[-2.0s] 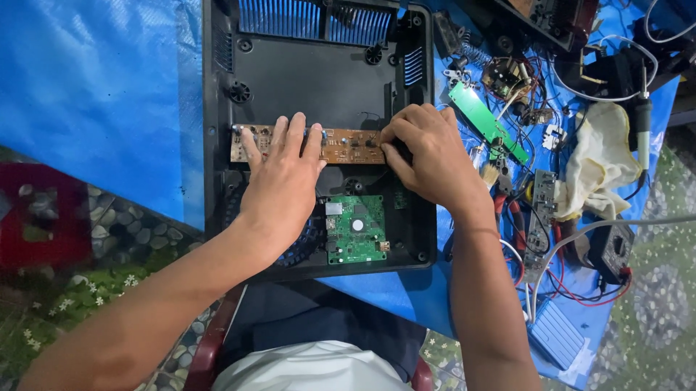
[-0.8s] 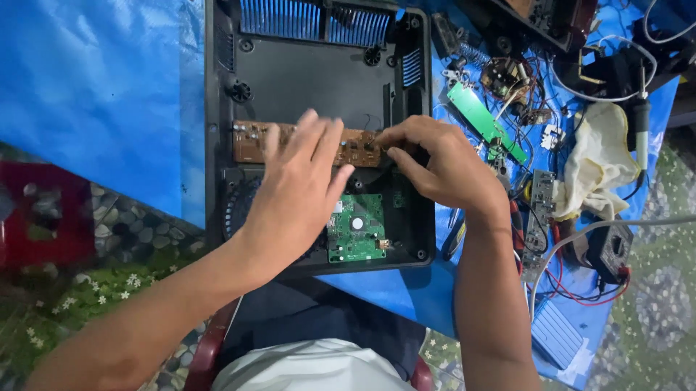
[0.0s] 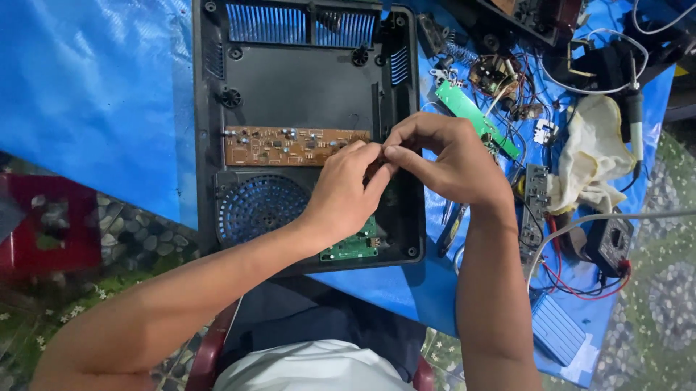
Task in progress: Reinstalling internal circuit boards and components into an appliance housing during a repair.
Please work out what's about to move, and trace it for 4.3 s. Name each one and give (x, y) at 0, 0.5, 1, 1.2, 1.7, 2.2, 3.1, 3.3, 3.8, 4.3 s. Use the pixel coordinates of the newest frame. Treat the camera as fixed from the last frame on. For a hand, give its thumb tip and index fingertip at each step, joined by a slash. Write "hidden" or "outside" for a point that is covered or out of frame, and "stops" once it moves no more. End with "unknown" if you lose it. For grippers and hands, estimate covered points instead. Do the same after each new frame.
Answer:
thin red and black connector wire: (383, 155) (394, 148) (403, 163) (404, 161) (405, 166) (381, 163) (377, 161) stops
left hand: (384, 159)/(383, 172) (403, 167)/(397, 146) (391, 168)/(387, 174) (385, 165)/(386, 171) (397, 173)/(397, 175) (367, 161)/(355, 126) (320, 154)/(319, 128) stops
right hand: (387, 151)/(386, 151) (398, 146)/(401, 145) (408, 157)/(406, 164) (415, 152)/(410, 158) (416, 158)/(409, 140) (399, 140)/(391, 139) (379, 148)/(370, 131) (380, 145)/(371, 129) stops

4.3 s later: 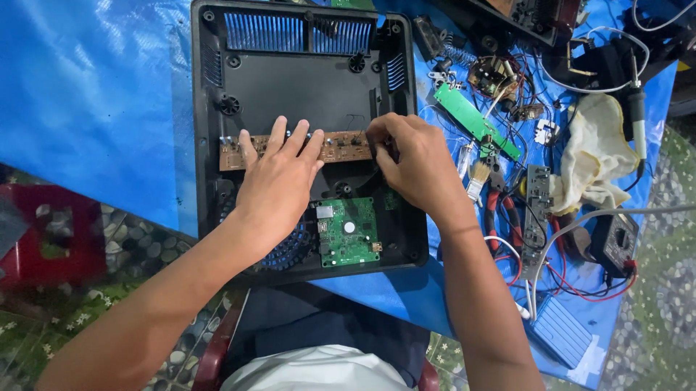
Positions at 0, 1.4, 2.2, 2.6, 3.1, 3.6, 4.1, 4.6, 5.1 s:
thin red and black connector wire: (375, 166) (376, 166) (377, 167) (376, 167) (375, 167) (371, 160) (366, 156) (362, 151) (359, 149)
left hand: (320, 160)/(318, 136) (320, 160)/(318, 135) (318, 160)/(318, 135) (318, 158)/(318, 134) (319, 160)/(318, 136) (316, 165)/(316, 138) (306, 169)/(317, 139) stops
right hand: (382, 147)/(370, 133) (381, 144)/(369, 131) (378, 146)/(369, 133) (378, 144)/(366, 133) (378, 144)/(365, 133) (376, 149)/(368, 140) (373, 155)/(365, 141) (373, 154)/(365, 142) (363, 151)/(359, 144)

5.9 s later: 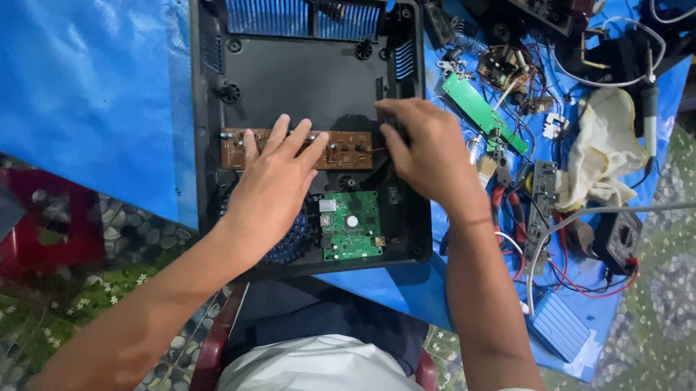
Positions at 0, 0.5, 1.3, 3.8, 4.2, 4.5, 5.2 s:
dark grey-green circuit board: (542, 213) hidden hidden (587, 198) outside outside (289, 52)
long narrow bright green circuit board: (484, 114) (484, 114) (494, 111) (506, 123) stops
left hand: (310, 172)/(324, 138) (236, 167)/(213, 98) (156, 142)/(128, 121) unknown
right hand: (382, 126)/(377, 107) (548, 103)/(548, 80) (506, 131)/(515, 109) (585, 205)/(594, 197) outside outside (295, 38)/(285, 34)

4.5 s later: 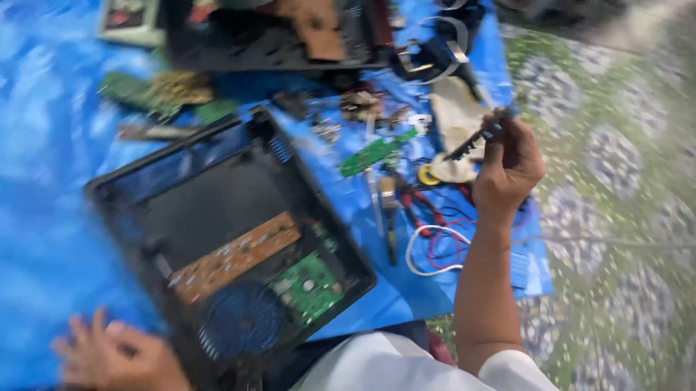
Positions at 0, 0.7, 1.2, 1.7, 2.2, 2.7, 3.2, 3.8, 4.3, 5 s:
dark grey-green circuit board: (478, 136) (181, 210) (184, 221) (182, 213) (183, 213) (190, 211) (195, 216) (191, 220) (194, 217) (193, 214)
left hand: (107, 328)/(102, 310) (89, 348)/(78, 332) (91, 347)/(86, 328) (92, 347)/(88, 328) (97, 346)/(92, 327) (98, 345)/(96, 325) (99, 346)/(96, 326) (97, 347)/(95, 327) (104, 341)/(97, 324) (102, 342)/(99, 323)
right hand: (497, 138)/(502, 120) (179, 196)/(170, 197) (178, 227)/(160, 206) (192, 228)/(159, 206) (235, 210)/(202, 177) (244, 202)/(215, 173) (248, 211)/(226, 189) (264, 188)/(239, 163) (270, 207)/(254, 186) (260, 202)/(256, 191)

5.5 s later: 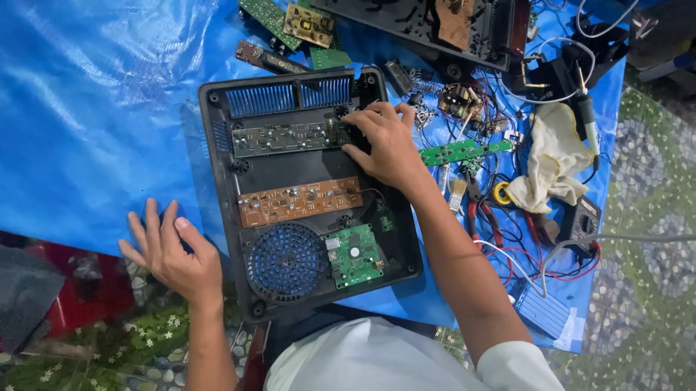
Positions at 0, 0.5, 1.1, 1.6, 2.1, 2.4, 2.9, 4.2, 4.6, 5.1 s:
long narrow bright green circuit board: (465, 151) (465, 151) (465, 151) (465, 151) (465, 151) (465, 151) (457, 167) (409, 160) (323, 153) (303, 169)
right hand: (345, 147)/(346, 120) (346, 146)/(347, 115) (344, 169)/(356, 147) (367, 200)/(352, 187) (371, 236)/(369, 224) (446, 172)/(449, 146) (466, 169)/(460, 165) (426, 170)/(474, 161) (333, 161)/(356, 121) (340, 172)/(348, 138)

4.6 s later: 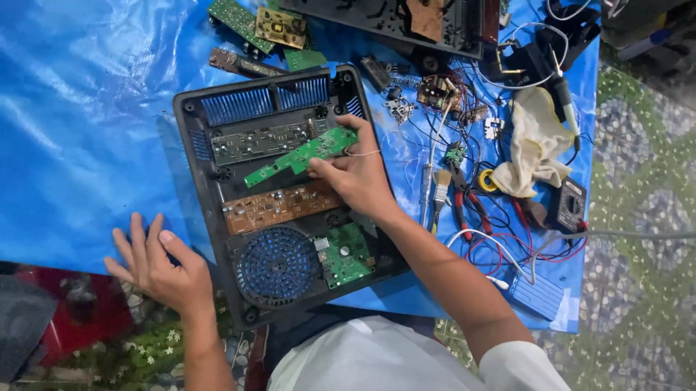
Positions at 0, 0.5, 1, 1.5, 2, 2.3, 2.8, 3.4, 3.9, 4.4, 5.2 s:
long narrow bright green circuit board: (301, 156) (286, 173) (286, 173) (289, 173) (289, 167) (290, 165) (288, 166) (289, 166) (289, 166) (289, 169) (301, 162)
left hand: (163, 232)/(164, 218) (163, 234)/(164, 218) (164, 234)/(165, 218) (163, 233)/(165, 217) (164, 234)/(165, 217) (162, 234)/(165, 218) (162, 235)/(164, 218) (163, 234)/(163, 217) (154, 243)/(147, 224) (164, 231)/(154, 209) (303, 166)/(302, 152)
right hand: (313, 164)/(333, 121) (324, 174)/(329, 139) (327, 170)/(335, 149) (330, 174)/(339, 151) (331, 169)/(338, 152) (335, 167)/(336, 149) (341, 170)/(342, 149) (339, 138)/(326, 127) (350, 150)/(329, 149) (332, 159)/(326, 153) (350, 150)/(339, 144)

